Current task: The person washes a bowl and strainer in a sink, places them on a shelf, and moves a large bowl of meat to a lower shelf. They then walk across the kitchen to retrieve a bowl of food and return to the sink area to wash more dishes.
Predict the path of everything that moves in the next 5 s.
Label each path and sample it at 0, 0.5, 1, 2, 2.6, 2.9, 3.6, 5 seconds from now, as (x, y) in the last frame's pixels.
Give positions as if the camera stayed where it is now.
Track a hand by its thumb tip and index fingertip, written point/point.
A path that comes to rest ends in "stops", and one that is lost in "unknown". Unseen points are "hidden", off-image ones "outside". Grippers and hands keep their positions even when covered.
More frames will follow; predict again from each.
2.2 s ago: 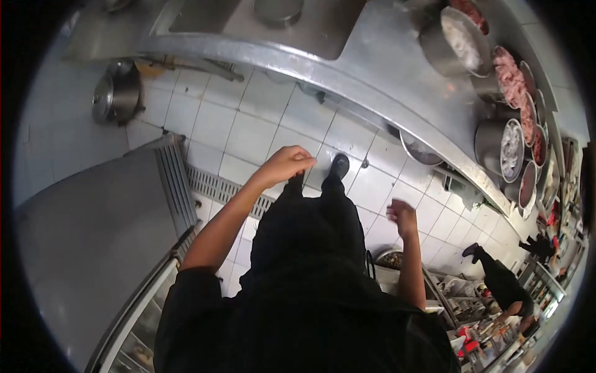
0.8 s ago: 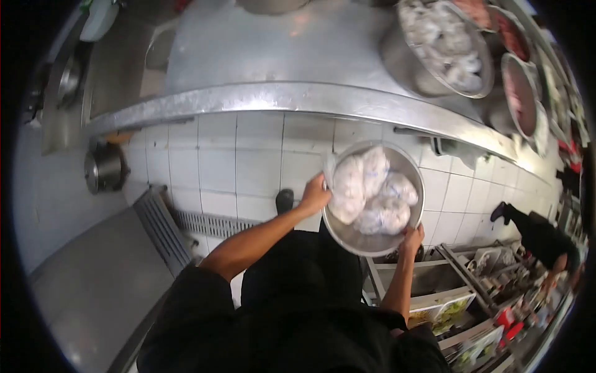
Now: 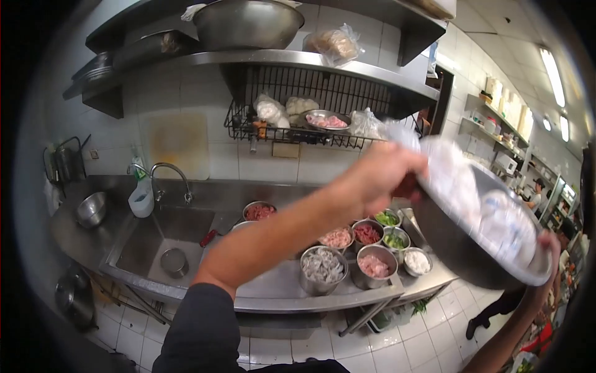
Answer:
steel bowl of bagged meat: (482, 222) (426, 47) (394, 58) stops
left hand: (428, 168)/(425, 161) (380, 7)/(375, 10) (358, 51)/(347, 33) (183, 240)/(181, 237) (231, 275)/(236, 273) (276, 260)/(281, 263) (293, 303)/(293, 302) (390, 296)/(387, 293)
right hand: (548, 241)/(542, 240) (475, 53)/(479, 57) (433, 52)/(432, 56) (341, 66)/(348, 50) (422, 191)/(420, 182) (466, 217)/(465, 211) (472, 298)/(474, 290) (484, 275)/(482, 274)

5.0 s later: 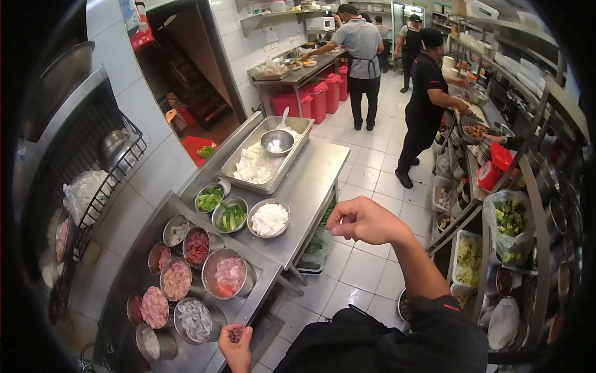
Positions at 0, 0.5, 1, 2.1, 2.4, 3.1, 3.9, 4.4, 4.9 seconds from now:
left hand: (249, 326)/(243, 326) (275, 293)/(269, 296) (338, 229)/(335, 223) (364, 226)/(358, 223) (363, 241)/(356, 242) (362, 269)/(358, 273) (347, 325)/(344, 328) outside (390, 370)/(394, 369)
right hand: (337, 229)/(334, 226) (374, 253)/(371, 253) (424, 190)/(424, 190) (475, 133)/(476, 135) (474, 141)/(480, 142) (474, 134)/(476, 134) (386, 223)/(386, 220) outside unknown

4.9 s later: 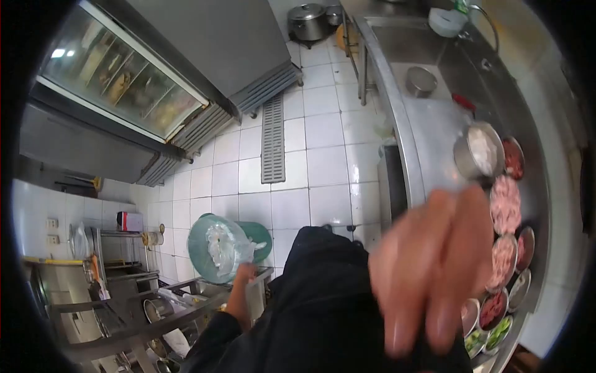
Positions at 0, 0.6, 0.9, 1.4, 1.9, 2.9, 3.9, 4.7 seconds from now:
left hand: (256, 266)/(254, 268) (271, 104)/(269, 106) (335, 34)/(333, 36) (432, 56)/(431, 56) (374, 11)/(376, 9) outside (295, 13)/(293, 13) (275, 36)/(276, 37)
right hand: (461, 302)/(434, 309) (448, 59)/(454, 61) (484, 64)/(489, 68) (451, 50)/(448, 50) (438, 54)/(438, 54) outside outside outside

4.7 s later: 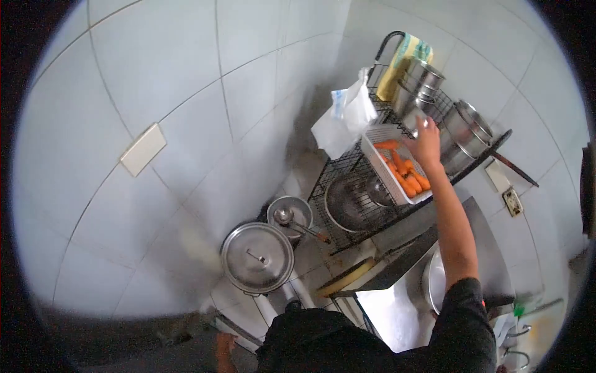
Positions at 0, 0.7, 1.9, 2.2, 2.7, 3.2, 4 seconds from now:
left hand: (236, 333)/(234, 329) (237, 311)/(236, 312) (244, 310)/(239, 311) (241, 317)/(236, 318) (250, 305)/(247, 305) (258, 309)/(255, 309) (310, 313)/(305, 314)
right hand: (408, 134)/(420, 113) (381, 218)/(379, 213) (396, 245)/(396, 239) (400, 244)/(399, 236) (402, 243)/(401, 238) (403, 249)/(405, 242) (463, 335)/(463, 332)

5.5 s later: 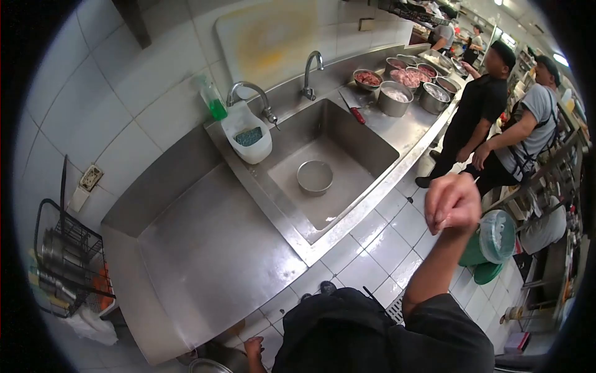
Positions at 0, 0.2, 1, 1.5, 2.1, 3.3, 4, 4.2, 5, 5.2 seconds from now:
empty steel mixing bowl: (194, 330) (194, 330) (194, 330) (194, 330) (194, 330) (200, 229) (115, 340) outside (152, 336) (154, 319)
left hand: (263, 335)/(260, 335) (263, 335)/(260, 335) (270, 364)/(268, 364) (282, 371)/(278, 371) outside outside outside outside outside outside
right hand: (443, 224)/(442, 216) (366, 209)/(361, 197) (275, 251)/(272, 249) (246, 266)/(242, 263) (197, 330)/(194, 328) (213, 244)/(211, 252) (154, 372)/(154, 370) outside (165, 343)/(165, 344) (167, 330)/(168, 333)

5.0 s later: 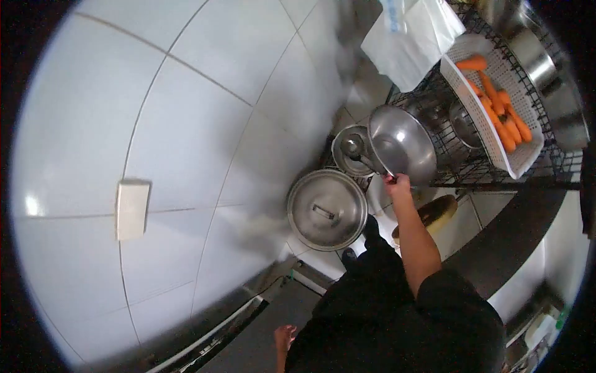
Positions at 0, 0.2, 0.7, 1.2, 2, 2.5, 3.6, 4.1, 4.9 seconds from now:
empty steel mixing bowl: (402, 145) (417, 139) (434, 138) stops
left hand: (289, 325)/(291, 324) (289, 313)/(289, 311) (287, 285)/(287, 283) (284, 281)/(282, 282) (317, 277)/(317, 274) (341, 295)/(338, 290) (338, 261)/(338, 258) (329, 257)/(336, 258) (338, 259)/(336, 258)
right hand: (395, 169)/(390, 166) (405, 162)/(399, 161) (364, 208)/(366, 210) (373, 283)/(368, 276) (445, 349)/(444, 344) (464, 362)/(464, 357) outside/(451, 371) (444, 371)/(448, 366) (444, 371)/(447, 367)

